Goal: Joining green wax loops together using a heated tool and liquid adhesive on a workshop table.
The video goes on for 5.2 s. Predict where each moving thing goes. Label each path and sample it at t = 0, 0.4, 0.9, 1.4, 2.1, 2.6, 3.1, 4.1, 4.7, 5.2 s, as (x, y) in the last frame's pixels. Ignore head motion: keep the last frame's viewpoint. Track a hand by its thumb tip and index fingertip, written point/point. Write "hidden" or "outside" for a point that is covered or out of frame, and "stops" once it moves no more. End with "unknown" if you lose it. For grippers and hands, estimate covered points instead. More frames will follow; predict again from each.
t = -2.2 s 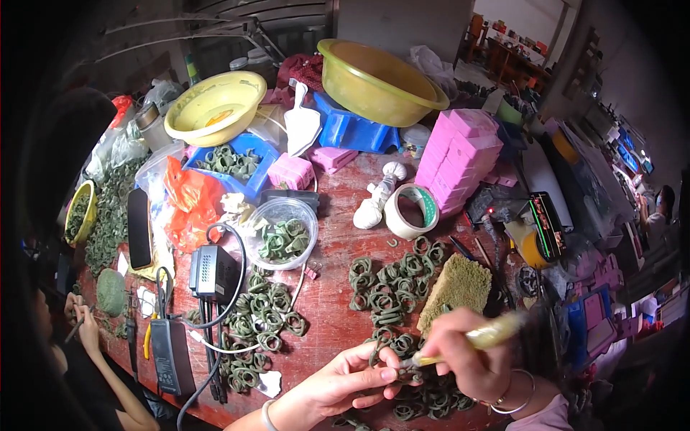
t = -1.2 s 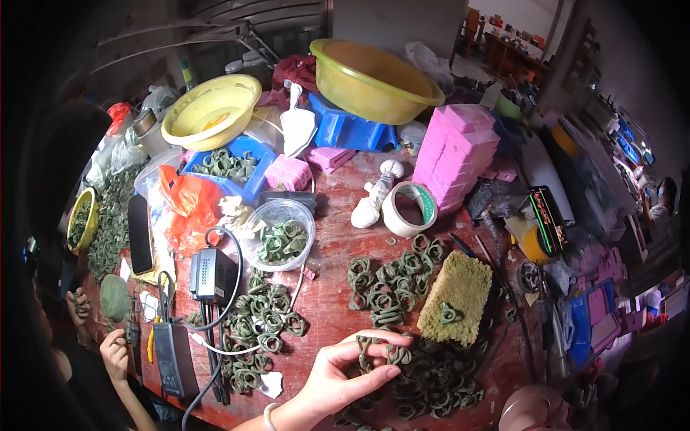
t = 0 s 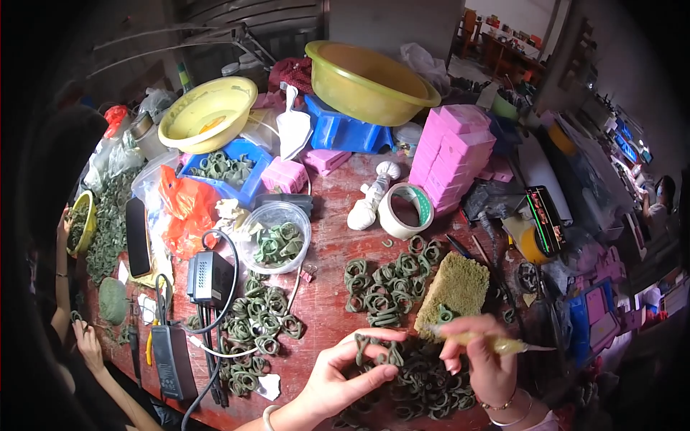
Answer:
bunch of green wax rings: (377, 352) (366, 351) (373, 347) (389, 351) (384, 358) (389, 360) (386, 372) stops
yellow double-ended carving tool: (496, 345) (428, 311) (439, 356) (470, 386) (488, 360) (471, 342) (455, 335) (457, 334) (486, 352) (481, 355)
left hand: (391, 370)/(390, 364) (369, 356)/(367, 360) (379, 353)/(386, 344) (392, 367)/(407, 355) (395, 372)/(404, 363) (399, 372)/(399, 359) (404, 385)/(409, 371) (401, 385)/(410, 363) stops
right hand: (464, 338)/(443, 330) (415, 304)/(424, 297) (411, 359)/(413, 344) (444, 395)/(439, 370) (456, 365)/(459, 346) (429, 351)/(432, 346) (417, 347)/(420, 348) (425, 344)/(424, 348) (445, 372)/(442, 356) (437, 380)/(434, 366)

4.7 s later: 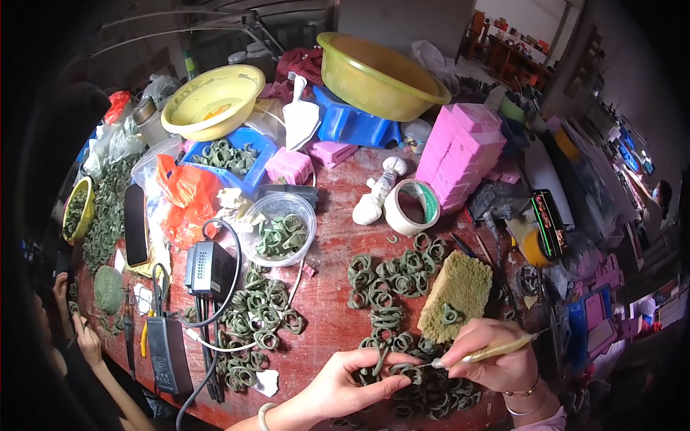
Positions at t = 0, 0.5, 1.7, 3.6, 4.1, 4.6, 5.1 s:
bunch of green wax rings: (390, 371) (388, 370) (377, 358) (384, 367) (387, 370) stops
yellow double-ended carving tool: (491, 351) (485, 354) (465, 398) (466, 399) (475, 394) (486, 377) (479, 398)
left hand: (404, 383)/(414, 360) (400, 382)/(410, 363) (388, 361)/(396, 355) (390, 371)/(399, 359) (394, 373)/(405, 363) (390, 373)/(404, 365) (391, 372)/(409, 362)
right hand: (449, 371)/(446, 355) (440, 379)/(438, 365) (428, 393)/(431, 378) (428, 387)/(433, 375) (433, 388)/(438, 377) (442, 379)/(443, 370) (431, 395)/(435, 387)

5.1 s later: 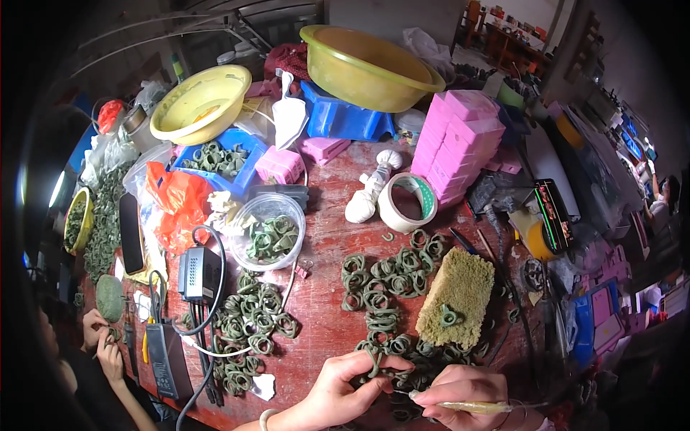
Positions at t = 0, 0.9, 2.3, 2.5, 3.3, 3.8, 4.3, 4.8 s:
bunch of green wax rings: (384, 372) (381, 372) (368, 366) (371, 368) (380, 373) stops
yellow double-ended carving tool: (474, 406) (481, 410) (482, 390) (486, 389) (457, 407) (471, 404) (476, 395) (456, 405)
left hand: (385, 376)/(403, 366) (387, 375)/(400, 366) (379, 373)/(383, 370) (384, 378)/(386, 374) (397, 383)/(397, 374) (394, 372)/(399, 373) (387, 370)/(395, 368) (388, 380)/(401, 358)
right hand: (424, 403)/(427, 394) (429, 410)/(434, 397) (438, 392)/(441, 380) (445, 389)/(446, 378) (419, 404)/(423, 392) (430, 398)/(433, 388) (433, 392)/(438, 380) (419, 405)/(422, 393)

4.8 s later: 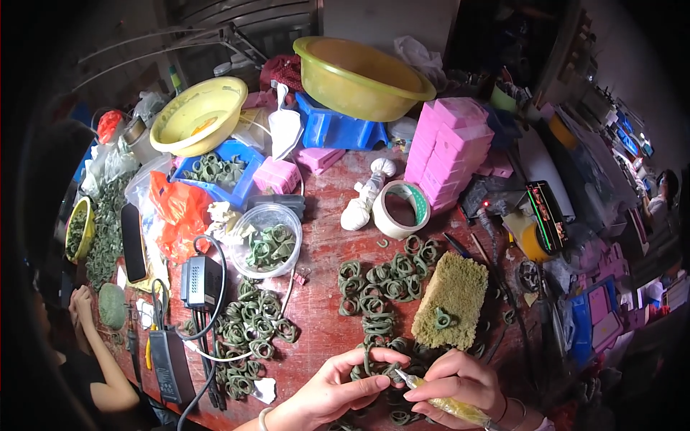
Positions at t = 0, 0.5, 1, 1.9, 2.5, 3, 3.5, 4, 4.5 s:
bunch of green wax rings: (377, 371) (379, 373) (383, 375) (375, 360) stops
yellow double-ended carving tool: (453, 405) (458, 401) (470, 394) (555, 332) (486, 373) (482, 371) stops
black soldering iron: (546, 308) (546, 308) (546, 308) (549, 304) (453, 372) (447, 369) stops
left hand: (387, 382)/(400, 360) (391, 387)/(403, 366) (396, 389)/(406, 368) (388, 372)/(385, 366) (385, 369)/(379, 358) stops
right hand: (417, 406)/(419, 394) (420, 401)/(420, 390) (420, 404)/(420, 386) (544, 316)/(553, 304) (446, 384)/(466, 362) (441, 380)/(460, 363) stops

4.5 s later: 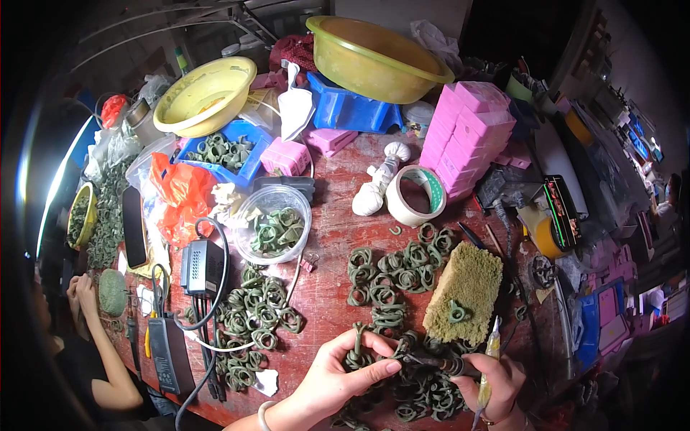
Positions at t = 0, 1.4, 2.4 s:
yellow double-ended carving tool: (489, 370) (530, 348) (489, 373)
black soldering iron: (456, 365) (516, 323) (455, 367)
right hand: (448, 377)/(468, 360) (509, 339)/(528, 326) (458, 377)/(469, 360)

